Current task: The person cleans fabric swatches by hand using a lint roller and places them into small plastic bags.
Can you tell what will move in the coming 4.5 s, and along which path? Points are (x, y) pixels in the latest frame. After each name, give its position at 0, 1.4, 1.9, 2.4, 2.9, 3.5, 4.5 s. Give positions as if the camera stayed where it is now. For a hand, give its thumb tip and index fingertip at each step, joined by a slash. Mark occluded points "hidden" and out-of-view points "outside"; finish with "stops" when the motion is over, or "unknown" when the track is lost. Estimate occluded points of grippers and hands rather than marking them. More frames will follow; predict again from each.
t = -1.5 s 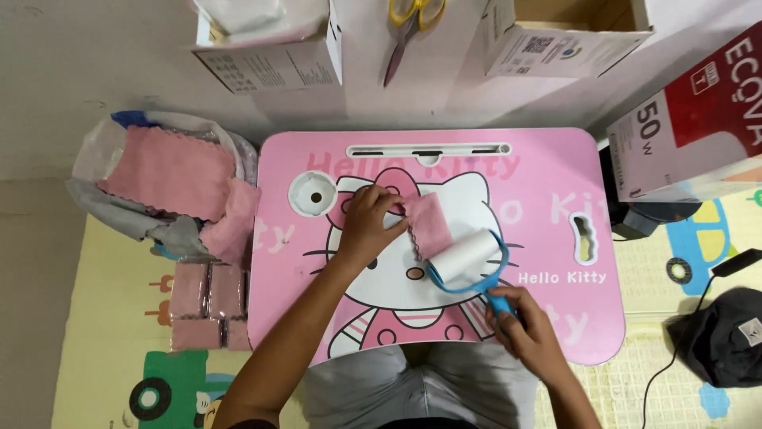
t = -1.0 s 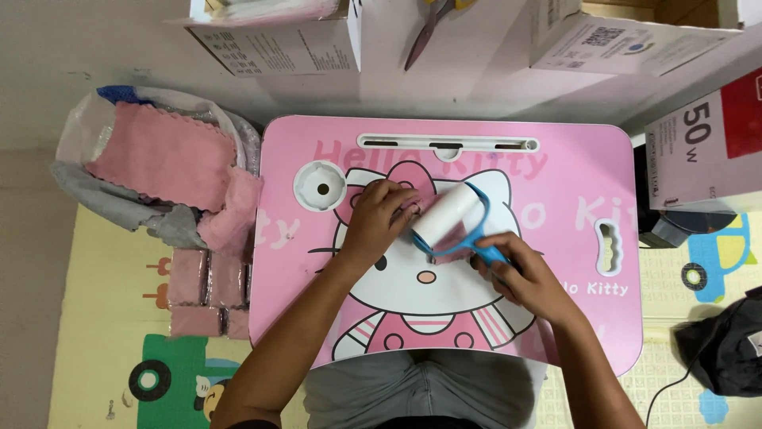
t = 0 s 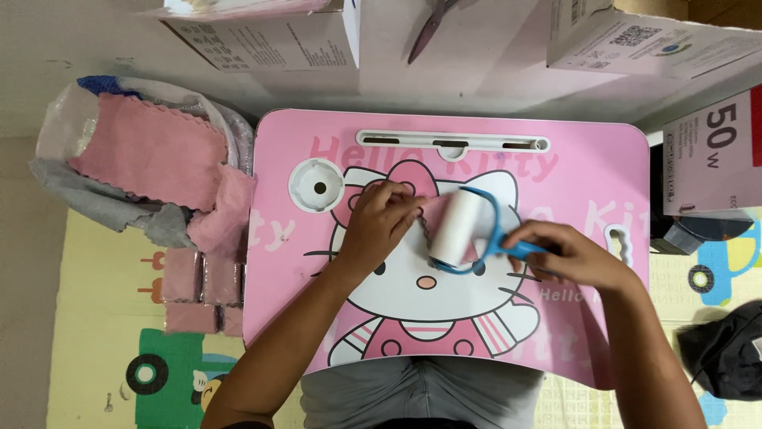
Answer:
blue-handled lint roller: (468, 234) (472, 218) (477, 269) (463, 239) (467, 227) (492, 257) (521, 262)
folded pink fabric swatch: (435, 218) (447, 236) (441, 222) (438, 214) (434, 217) (443, 230) (445, 241)
left hand: (416, 211)/(426, 197) (403, 212)/(417, 202) (402, 209)/(420, 199) (399, 210)/(422, 204) (402, 209)/(424, 205) (402, 212)/(418, 201) (445, 214)/(454, 211)
right hand: (533, 262)/(503, 247) (475, 270)/(474, 242) (500, 322)/(493, 298) (497, 286)/(482, 264) (519, 255)/(500, 244) (536, 305)/(520, 281) (538, 318)/(537, 295)

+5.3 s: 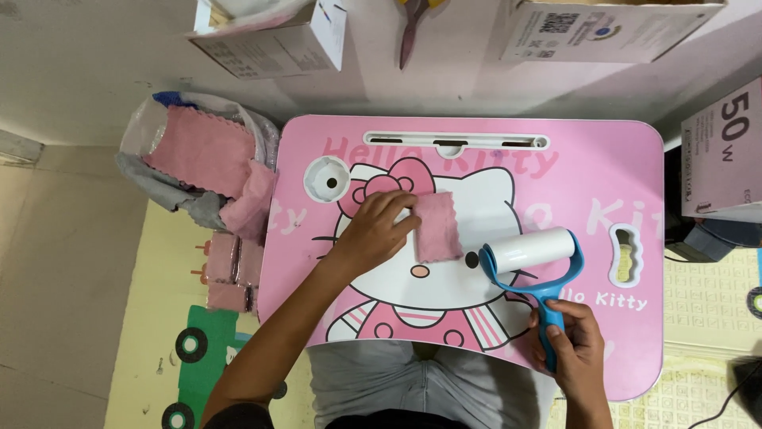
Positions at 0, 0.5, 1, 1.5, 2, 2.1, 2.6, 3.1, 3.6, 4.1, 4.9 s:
blue-handled lint roller: (535, 267) (506, 276) (447, 231) (471, 290) (440, 221) (440, 222) (474, 286) (465, 225) (475, 275) (443, 224) (464, 235)
folded pink fabric swatch: (437, 226) (435, 229) (439, 240) (435, 234) (437, 233) (438, 233) (435, 228) (438, 244) (437, 229) (446, 236) (442, 247)
left hand: (403, 224)/(414, 219) (404, 220)/(419, 204) (396, 213)/(413, 197) (399, 215)/(418, 206) (383, 212)/(408, 188) (384, 214)/(409, 189) (396, 220)/(415, 206) (392, 216)/(411, 201) stops
right hand: (548, 327)/(551, 303) (523, 334)/(521, 314) (467, 283)/(458, 260) (493, 342)/(486, 319) (471, 263)/(458, 243) (472, 265)/(457, 245) (484, 341)/(485, 318) (467, 273)/(469, 249) (499, 327)/(490, 301) (480, 263)/(461, 247) (479, 283)/(474, 260)

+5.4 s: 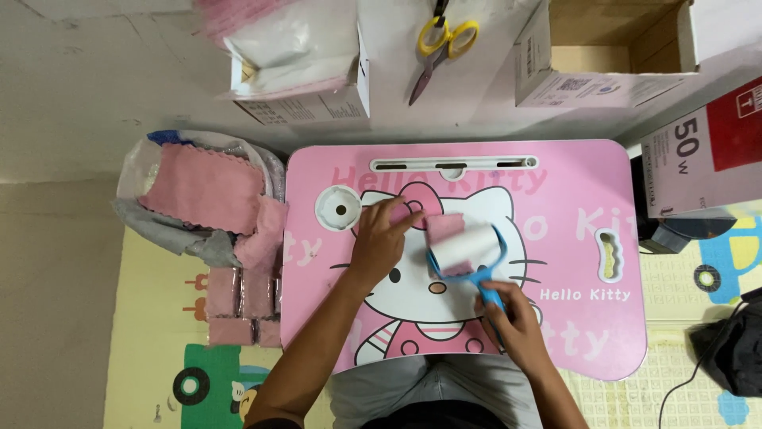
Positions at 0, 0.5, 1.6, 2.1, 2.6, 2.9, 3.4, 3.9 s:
blue-handled lint roller: (469, 259) (459, 251) (648, 125) (609, 79) (634, 69) stops
folded pink fabric swatch: (446, 231) (446, 227) (453, 247) (450, 251) (455, 240) stops
left hand: (401, 229)/(421, 213) (401, 230)/(427, 212) (408, 241)/(429, 219) (405, 245)/(428, 221) (396, 192)/(390, 163) (347, 110)/(324, 69) (301, 57)/(289, 49) outside
right hand: (489, 305)/(483, 287) (483, 295)/(473, 275) (601, 226)/(634, 185) (621, 109)/(603, 66) (622, 174)/(629, 154) (495, 231)/(507, 208) stops

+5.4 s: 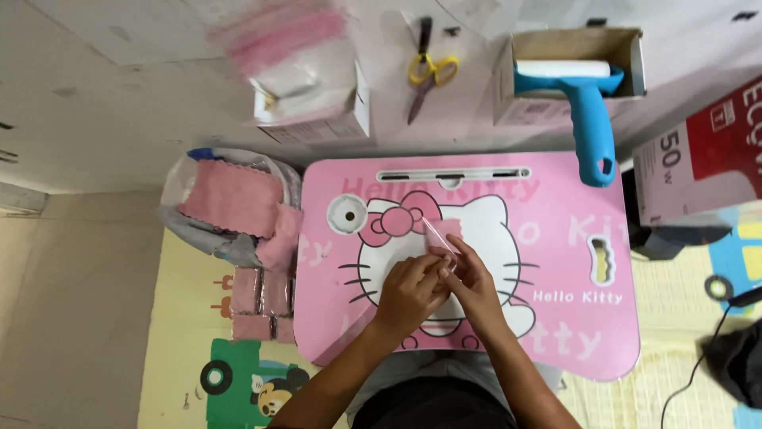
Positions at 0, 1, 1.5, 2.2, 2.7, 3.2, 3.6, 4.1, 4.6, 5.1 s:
folded pink fabric swatch: (444, 236) (444, 236) (444, 236) (451, 259) (509, 248) (484, 248) (472, 258) (471, 268) (473, 275) (466, 267)
small clear plastic bag: (438, 243) (444, 260) (447, 258) (440, 266) (446, 269) (456, 266) (462, 267) (462, 271) (466, 275) (461, 268)
left hand: (451, 274)/(448, 261) (437, 268)/(442, 239) (432, 265)/(433, 258) (427, 261)/(427, 262) (434, 257)/(431, 256) (444, 262)/(439, 258) (449, 258)/(447, 256) (448, 257)/(450, 254) (450, 258)/(454, 255) (454, 262)/(454, 247)
right hand: (440, 271)/(448, 234) (463, 284)/(456, 245) (464, 258)/(463, 232) (454, 259)/(462, 235) (508, 250)/(538, 228) (482, 254)/(505, 233) (474, 264)/(482, 241) (476, 265)/(473, 252) (479, 268)/(473, 256) (481, 273)/(473, 255)

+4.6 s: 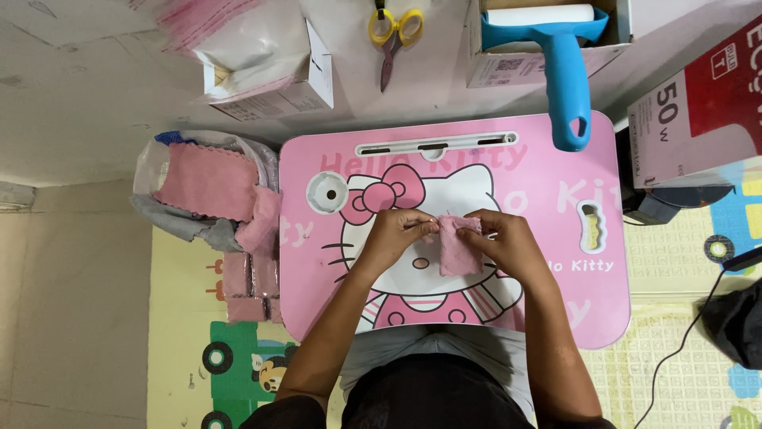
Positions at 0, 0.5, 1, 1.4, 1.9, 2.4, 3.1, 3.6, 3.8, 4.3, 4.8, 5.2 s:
folded pink fabric swatch: (460, 243) (452, 235) (447, 238) (440, 243) (436, 247) (435, 242) (437, 235) (436, 226) (434, 224) (429, 219) (426, 206) (424, 195)
small clear plastic bag: (452, 243) (447, 236) (442, 234) (439, 238) (436, 242) (435, 235) (440, 222) (437, 211) (435, 209) (430, 204) (426, 194) (426, 185)
left hand: (436, 227)/(440, 224) (439, 231)/(439, 215) (435, 230)/(434, 216) (438, 229)/(436, 210) (435, 233)/(433, 220) (428, 224)/(430, 214) (421, 223)/(424, 216) (418, 215)/(417, 199) (416, 214)/(409, 196) (415, 205)/(403, 187) (407, 190)/(396, 170) (404, 180)/(398, 166)
right hand: (465, 236)/(460, 224) (468, 240)/(459, 223) (455, 233)/(449, 226) (455, 237)/(449, 223) (443, 243)/(443, 231) (447, 224)/(446, 202) (459, 217)/(468, 206) (452, 210)/(461, 201) (450, 204)/(460, 193) (449, 203)/(453, 189) (451, 190)/(456, 171) (450, 175)/(450, 160)

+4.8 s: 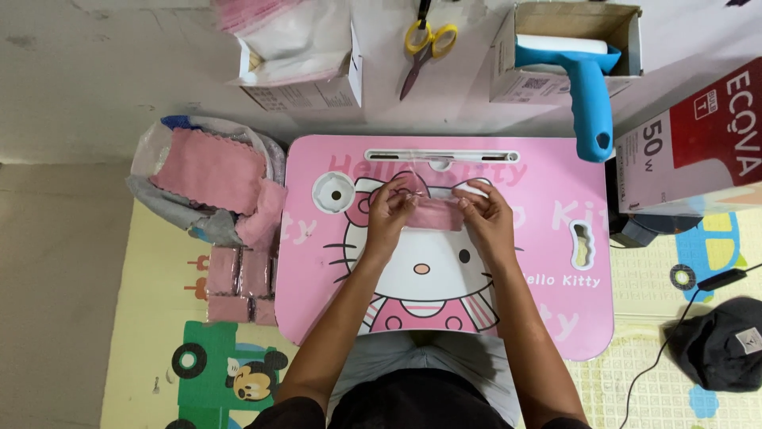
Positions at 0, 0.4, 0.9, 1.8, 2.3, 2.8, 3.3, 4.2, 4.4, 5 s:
folded pink fabric swatch: (435, 214) (433, 205) (432, 199) (438, 197) (439, 190) (432, 185) (426, 195) (319, 251) (269, 271) (253, 309)
small clear plastic bag: (436, 204) (435, 195) (432, 196) (438, 195) (439, 189) (432, 184) (426, 195) (319, 251) (269, 271) (253, 309)
left hand: (418, 198)/(408, 179) (415, 189)/(409, 175) (405, 184)/(410, 181) (402, 183)/(411, 183) (416, 194)/(402, 158) (428, 198)/(426, 182) (412, 202)/(410, 202) (298, 266)/(299, 259) (253, 293)/(252, 287) (237, 319)/(242, 322)
right hand: (460, 201)/(465, 184) (460, 188)/(460, 174) (465, 187)/(459, 177) (470, 187)/(467, 189) (468, 192)/(470, 169) (451, 198)/(458, 175) (458, 200)/(468, 180) (342, 249)/(338, 230) (323, 247)/(316, 230) (335, 238)/(329, 223)

